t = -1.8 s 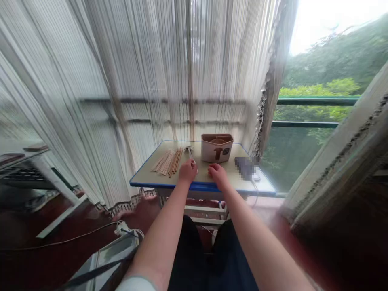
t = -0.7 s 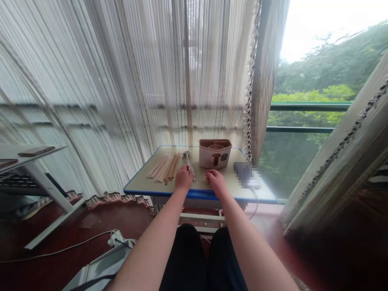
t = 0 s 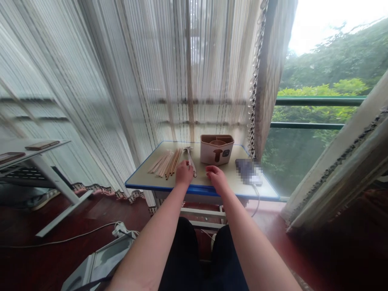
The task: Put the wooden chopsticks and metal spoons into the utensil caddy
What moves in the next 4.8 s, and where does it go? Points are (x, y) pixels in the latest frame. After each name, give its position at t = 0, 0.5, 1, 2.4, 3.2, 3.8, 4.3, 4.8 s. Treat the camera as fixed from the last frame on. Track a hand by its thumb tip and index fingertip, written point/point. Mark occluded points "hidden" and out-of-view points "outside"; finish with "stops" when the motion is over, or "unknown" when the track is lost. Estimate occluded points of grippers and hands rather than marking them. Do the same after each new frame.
brown wooden chopstick: (177, 162) (177, 162) (177, 162) (177, 162) (178, 161) (179, 153) (172, 155) (173, 148)
left hand: (189, 165)/(189, 163) (188, 164)/(188, 164) (185, 164)/(186, 161) (162, 156)/(163, 154) (155, 155)/(161, 156) (165, 158)/(164, 154) (169, 158)/(164, 150) (164, 154)/(158, 151)
right hand: (209, 172)/(204, 168) (205, 171)/(201, 169) (203, 173)/(200, 170) (177, 166)/(172, 166) (176, 171)/(177, 169) (179, 163)/(176, 162) (180, 160)/(177, 160) (190, 142)/(187, 143)

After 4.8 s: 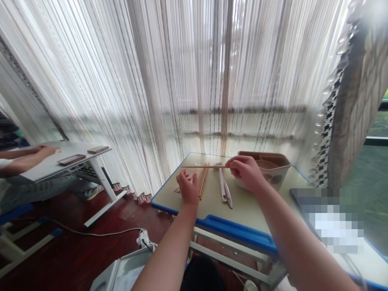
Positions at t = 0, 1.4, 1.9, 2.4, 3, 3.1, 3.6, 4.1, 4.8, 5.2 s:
brown wooden chopstick: (205, 167) (225, 170) (231, 164) (231, 163) (255, 136) (263, 126) (287, 113) (267, 135) (264, 141) (265, 146)
left hand: (195, 174)/(188, 169) (214, 183)/(216, 175) (215, 183)/(217, 177) (225, 182)/(226, 177) (250, 161)/(251, 158) (258, 153)/(259, 150) (277, 138)/(277, 138) (268, 146)/(268, 145) (265, 149)/(264, 148) (264, 149)/(261, 149)
right hand: (231, 165)/(226, 166) (228, 170)/(224, 170) (231, 169)/(228, 164) (236, 163)/(233, 158) (260, 136)/(254, 134) (268, 127)/(262, 126) (292, 111)/(286, 111) (270, 129)/(267, 129) (265, 125)/(263, 125) (265, 133)/(262, 130)

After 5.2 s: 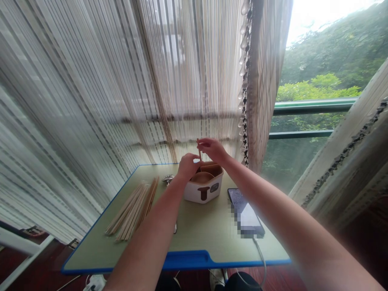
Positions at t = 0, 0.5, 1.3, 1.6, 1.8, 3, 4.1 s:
brown wooden chopstick: (153, 196) (153, 196) (153, 196) (153, 196) (153, 196) (155, 200) (156, 207)
left hand: (202, 160)/(201, 159) (201, 162)/(199, 161) (133, 196)/(133, 188) (124, 210)/(125, 201) (123, 211)/(124, 201) (124, 213)/(127, 204) (127, 215)/(130, 204)
right hand: (198, 147)/(197, 143) (197, 144)/(196, 141) (152, 201)/(148, 193) (146, 221)/(142, 214) (142, 224)/(141, 224) (148, 232)/(150, 233) (137, 249)/(129, 241)

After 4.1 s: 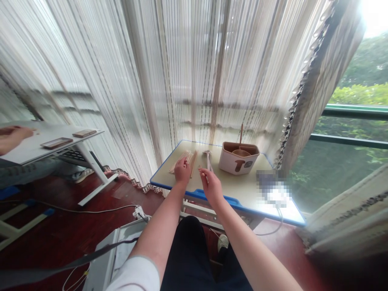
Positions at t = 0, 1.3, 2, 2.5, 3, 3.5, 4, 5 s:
brown wooden chopstick: (202, 167) (201, 145) (248, 125) (251, 127) (250, 127) (241, 134) (240, 138) (242, 139)
left hand: (186, 164)/(188, 158) (200, 163)/(201, 161) (247, 141)/(247, 139) (248, 141)/(248, 140) (246, 138)/(247, 138) (240, 129)/(237, 127) (244, 126)/(243, 122) (249, 127)/(247, 125)
right hand: (203, 176)/(199, 171) (203, 142)/(203, 140) (257, 121)/(256, 119) (261, 123)/(259, 121) (256, 124)/(255, 123) (244, 133)/(243, 132) (243, 141)/(241, 141) (242, 139)/(241, 140)

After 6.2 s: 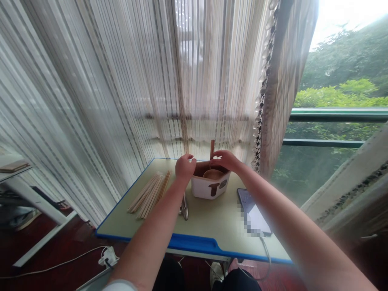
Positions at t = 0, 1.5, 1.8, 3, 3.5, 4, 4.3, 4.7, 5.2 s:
brown wooden chopstick: (164, 188) (152, 203) (155, 203) (142, 196) (162, 186) (166, 186) (170, 180) (186, 148) (222, 133)
left hand: (194, 159)/(194, 157) (143, 202)/(149, 193) (145, 201)/(149, 192) (155, 200)/(158, 196) (159, 201)/(162, 197) (160, 203)/(162, 201) (159, 201)/(163, 197) (184, 166)/(187, 163) (218, 151)/(218, 153)
right hand: (211, 161)/(211, 157) (158, 214)/(159, 209) (165, 213)/(164, 208) (140, 199)/(143, 187) (160, 191)/(161, 188) (164, 195)/(163, 192) (167, 189)/(166, 187) (187, 148)/(186, 147) (222, 134)/(220, 134)

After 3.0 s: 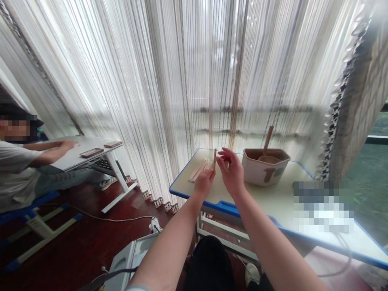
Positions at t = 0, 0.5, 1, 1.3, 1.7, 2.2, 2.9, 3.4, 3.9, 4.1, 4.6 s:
brown wooden chopstick: (266, 143) (266, 143) (266, 143) (266, 143) (266, 143) (266, 143) (266, 143) (266, 143) (283, 148) (282, 147) (284, 143)
brown wooden chopstick: (268, 143) (268, 143) (268, 143) (268, 143) (268, 143) (268, 143) (268, 143) (268, 143) (286, 147) (286, 147) (287, 143)
brown wooden chopstick: (215, 162) (225, 161) (226, 162) (230, 158) (249, 131) (281, 122) (288, 136) (281, 139) (273, 139) (276, 140) (283, 139)
left hand: (215, 174)/(216, 172) (218, 175)/(218, 174) (219, 177)/(218, 177) (219, 174)/(221, 173) (246, 147)/(247, 145) (278, 137)/(277, 140) (284, 146)/(286, 146) (279, 148)/(280, 149) (272, 148)/(272, 152) (272, 149)/(273, 151) (278, 150)/(277, 151)
right hand: (220, 160)/(221, 153) (225, 164)/(223, 163) (226, 168)/(224, 167) (231, 163)/(228, 163) (257, 127)/(253, 127) (289, 118)/(286, 119) (287, 139)/(285, 140) (291, 141)/(295, 144) (281, 156)/(281, 155) (283, 150)/(282, 150) (290, 141)/(287, 140)

